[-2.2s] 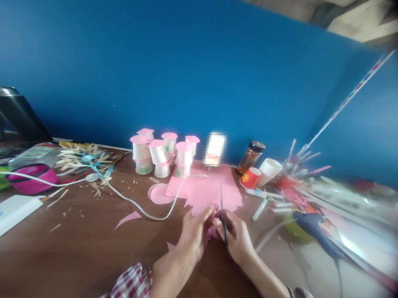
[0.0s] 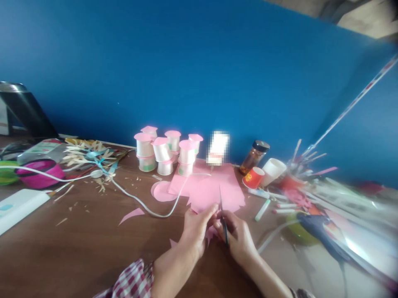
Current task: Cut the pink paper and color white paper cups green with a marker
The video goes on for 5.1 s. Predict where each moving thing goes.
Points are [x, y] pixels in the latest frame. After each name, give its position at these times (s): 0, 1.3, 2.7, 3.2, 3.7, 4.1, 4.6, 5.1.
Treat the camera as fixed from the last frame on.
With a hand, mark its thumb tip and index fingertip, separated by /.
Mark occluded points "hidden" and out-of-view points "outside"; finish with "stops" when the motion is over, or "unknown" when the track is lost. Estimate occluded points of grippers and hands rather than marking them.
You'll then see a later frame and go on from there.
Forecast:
right hand: [215, 225]/[215, 221] [215, 227]/[217, 225] [216, 225]/[219, 226] [215, 225]/[219, 226] [216, 225]/[220, 226] [216, 225]/[220, 227] [216, 225]/[221, 228] [216, 226]/[218, 223]

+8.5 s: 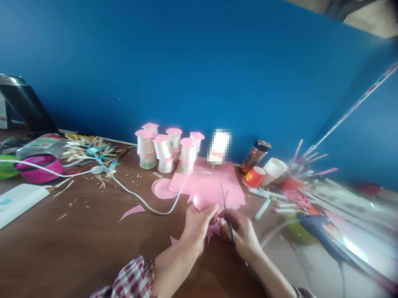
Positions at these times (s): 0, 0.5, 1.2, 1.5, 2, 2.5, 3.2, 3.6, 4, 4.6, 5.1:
left hand: [221, 204]/[215, 210] [222, 202]/[217, 210] [223, 202]/[219, 205] [224, 202]/[219, 202] [224, 202]/[219, 200] [223, 202]/[218, 204] [224, 202]/[221, 203] [224, 203]/[220, 203] [224, 204]/[221, 204] [223, 204]/[218, 205] [224, 205]/[221, 202]

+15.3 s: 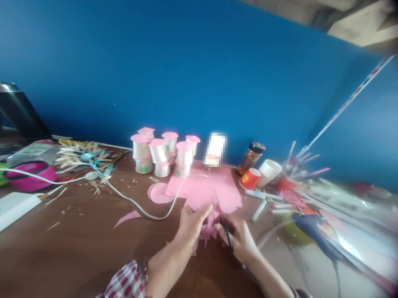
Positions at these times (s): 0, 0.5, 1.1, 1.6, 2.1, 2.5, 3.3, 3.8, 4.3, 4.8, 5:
left hand: [217, 203]/[214, 209] [218, 206]/[215, 212] [218, 205]/[214, 210] [217, 204]/[213, 211] [217, 207]/[213, 217] [217, 207]/[211, 217] [217, 204]/[212, 206] stops

